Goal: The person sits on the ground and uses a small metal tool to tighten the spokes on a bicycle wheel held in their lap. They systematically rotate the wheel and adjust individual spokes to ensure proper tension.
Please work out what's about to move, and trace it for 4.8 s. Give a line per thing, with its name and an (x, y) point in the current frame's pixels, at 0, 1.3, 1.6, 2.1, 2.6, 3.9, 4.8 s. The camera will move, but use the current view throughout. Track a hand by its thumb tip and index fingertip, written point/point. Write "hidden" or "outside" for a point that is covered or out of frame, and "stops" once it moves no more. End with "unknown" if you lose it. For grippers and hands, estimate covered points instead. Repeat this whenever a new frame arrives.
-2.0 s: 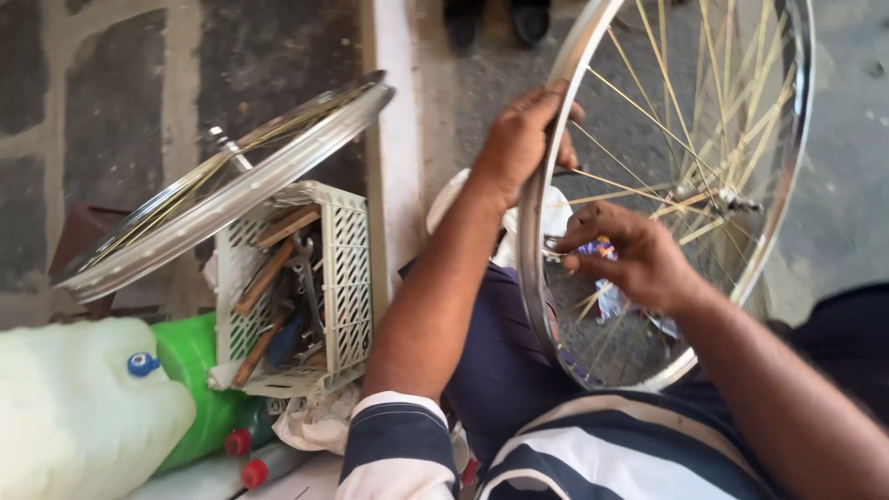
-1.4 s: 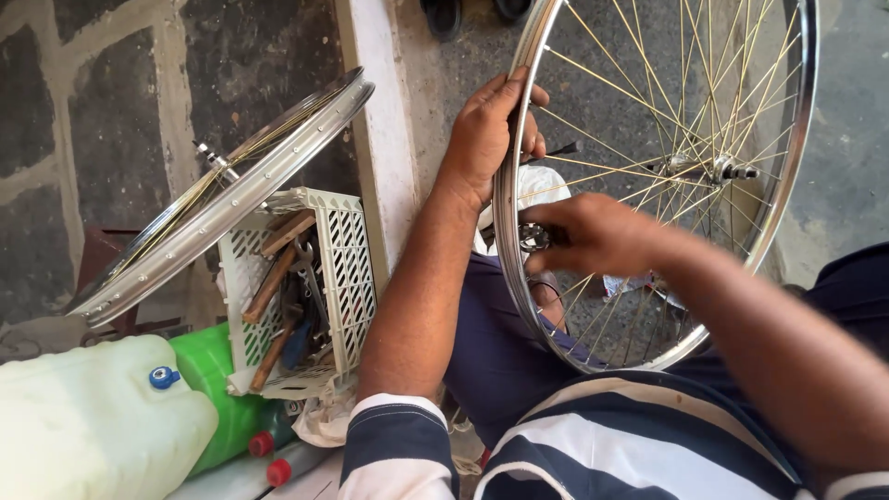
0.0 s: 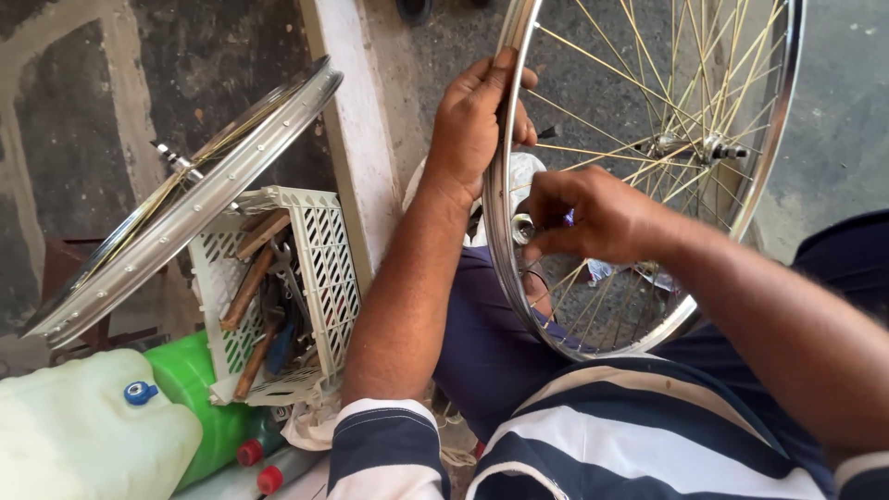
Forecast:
silver bicycle wheel with gold spokes: (683, 149) (668, 162) (667, 156) (666, 158) (666, 155) (687, 149) (670, 156)
small round metal spoke wrench: (524, 229) (524, 260) (533, 217) (516, 240) (518, 229) (523, 225) (520, 238)
left hand: (503, 54)/(532, 81) (492, 41)/(530, 52) (494, 43)/(522, 70) (497, 46)/(519, 80) (498, 40)/(526, 73) (508, 56)/(522, 73) (533, 74)/(526, 14)
right hand: (533, 248)/(537, 221) (549, 283)/(536, 263) (536, 241)/(537, 222) (517, 245)/(518, 219) (507, 248)/(512, 218) (526, 246)/(532, 222) (517, 248)/(523, 228)

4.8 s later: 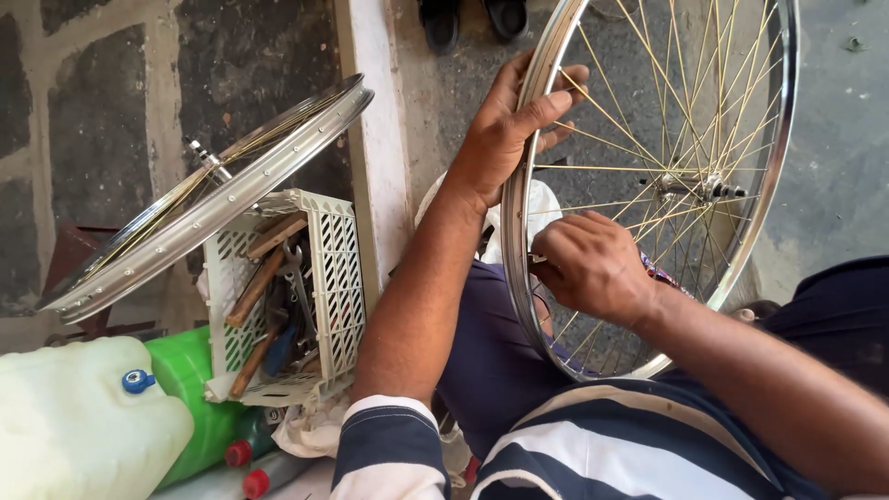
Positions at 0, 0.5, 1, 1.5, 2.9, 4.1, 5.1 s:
silver bicycle wheel with gold spokes: (686, 187) (684, 186) (697, 182) (695, 189) (681, 179) (694, 177) (659, 187)
small round metal spoke wrench: (536, 258) (541, 256) (544, 251) hidden (564, 302) (537, 252) (556, 241)
left hand: (561, 105)/(555, 51) (557, 103)/(549, 49) (564, 99)/(556, 42) (565, 96)/(562, 43) (514, 57)/(545, 64) (521, 80)/(545, 110) (542, 74)/(561, 100)
right hand: (533, 267)/(540, 248) (540, 278)/(537, 259) (545, 272)/(539, 242) (532, 269)/(547, 264) (573, 313)/(561, 293) (548, 262)/(548, 244) (547, 261)/(547, 229)

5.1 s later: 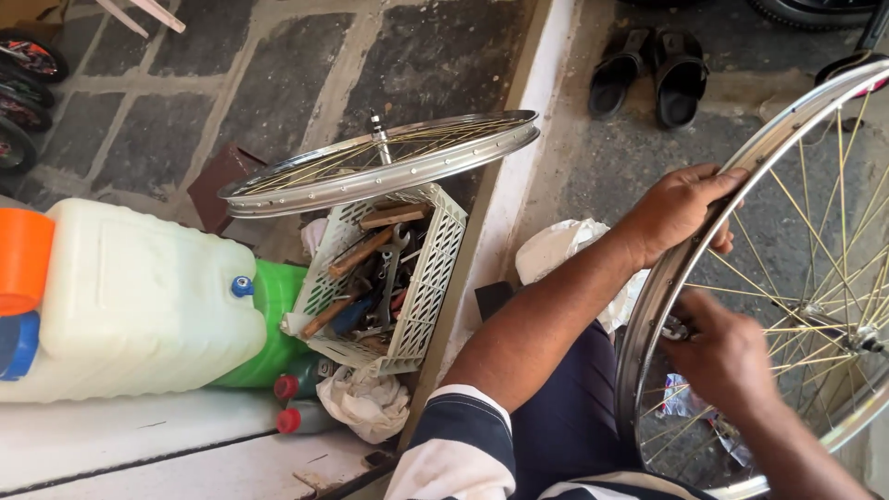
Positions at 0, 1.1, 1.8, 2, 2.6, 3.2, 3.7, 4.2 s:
silver bicycle wheel with gold spokes: (820, 319) (888, 327) (880, 332) outside (875, 328) outside (851, 337) (811, 338)
small round metal spoke wrench: (675, 328) (669, 334) (671, 330) (660, 334) (668, 333) (683, 331) (663, 341) (653, 368)
left hand: (734, 172)/(741, 201) (732, 175)/(740, 209) (733, 180)/(740, 211) (736, 177)/(742, 211) (731, 180)/(740, 210) (738, 179)/(746, 208) (737, 163)/(770, 161) (747, 160)/(768, 176)
right hand: (659, 342)/(670, 313) (671, 341)/(679, 322) (678, 360)/(691, 336) (659, 344)/(678, 332) (670, 357)/(680, 343) (674, 349)/(683, 323) (664, 359)/(671, 336) (653, 387)/(650, 369)

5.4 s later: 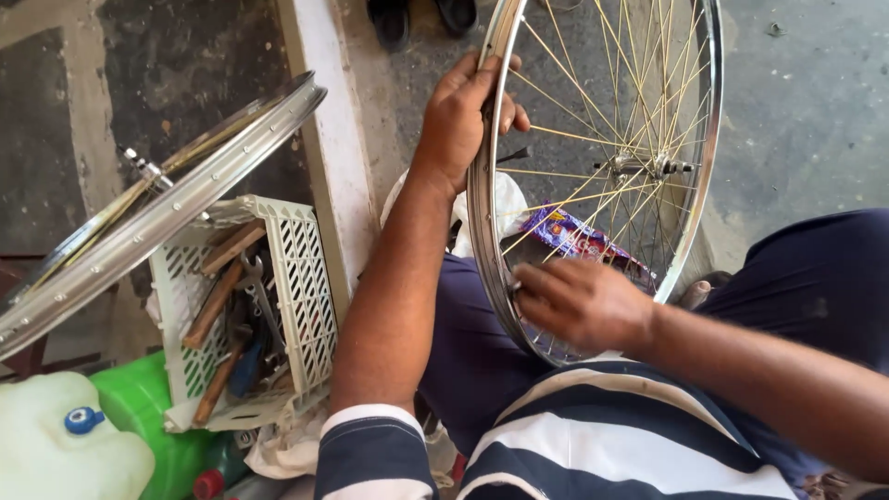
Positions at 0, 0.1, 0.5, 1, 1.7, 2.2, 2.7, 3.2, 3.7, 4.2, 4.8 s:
silver bicycle wheel with gold spokes: (633, 168) (629, 169) (632, 161) (641, 161) (650, 154) (653, 150) (650, 151) (650, 151) (651, 157) (646, 159) (655, 154)
small round metal spoke wrench: (515, 283) (516, 277) (517, 254) (519, 224) (511, 240) stops
left hand: (488, 59)/(517, 67) (487, 58)/(516, 64) (480, 62)/(510, 65) (479, 55)/(515, 73) (477, 51)/(509, 90) (474, 50)/(508, 92) (479, 50)/(506, 92) (483, 53)/(510, 93) (486, 58)/(509, 91) (489, 57)/(512, 87) (491, 56)/(517, 85)
right hand: (536, 311)/(524, 294) (535, 320)/(527, 303) (546, 341)/(534, 321) (524, 244)/(521, 227) (510, 253)/(505, 215) (511, 249)/(509, 218) (511, 250)/(511, 221) (506, 250)/(510, 222) (514, 251)/(515, 226) (507, 252)/(514, 234) (514, 257)/(522, 238)

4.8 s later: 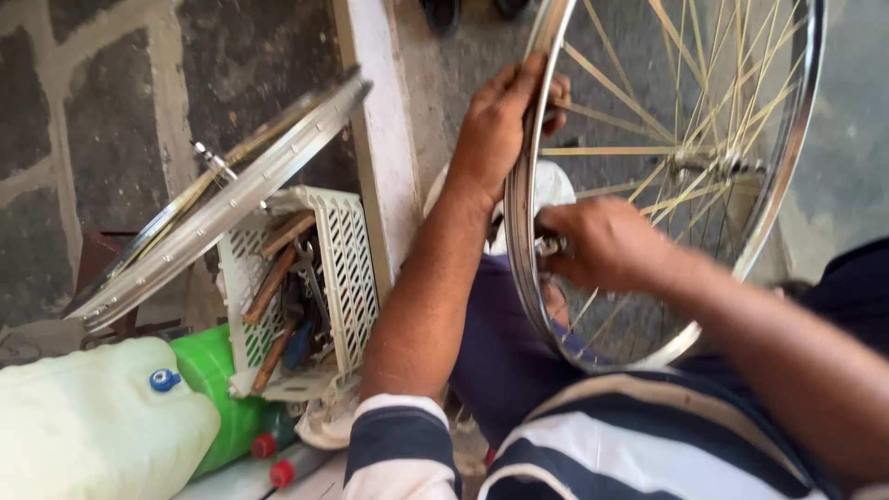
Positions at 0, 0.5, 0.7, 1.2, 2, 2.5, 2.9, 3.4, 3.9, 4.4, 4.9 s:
silver bicycle wheel with gold spokes: (700, 164) (692, 162) (693, 162) (694, 169) (720, 161) (718, 164) (705, 168) (704, 175) (696, 169) (704, 168) (702, 162)
small round metal spoke wrench: (546, 243) (545, 244) (535, 241) (549, 239) (555, 244) (547, 248) (548, 245) (550, 255) (596, 230) (578, 226) (544, 237)
left hand: (528, 60)/(554, 89) (526, 62)/(551, 93) (526, 61)/(549, 92) (530, 64)/(555, 88) (538, 68)/(560, 99) (534, 68)/(561, 78) (533, 70)/(561, 65) (537, 67)/(562, 48) (528, 39)/(553, 4) (521, 59)/(557, 97) (506, 58)/(551, 104)
right hand: (545, 262)/(554, 242) (549, 270)/(549, 254) (531, 252)/(546, 243) (551, 270)/(540, 245) (558, 270)/(554, 259) (547, 249)/(562, 243) (557, 267)/(551, 242) (549, 280)/(548, 244) (585, 248)/(596, 231) (569, 249)/(582, 230) (544, 255)/(548, 226)

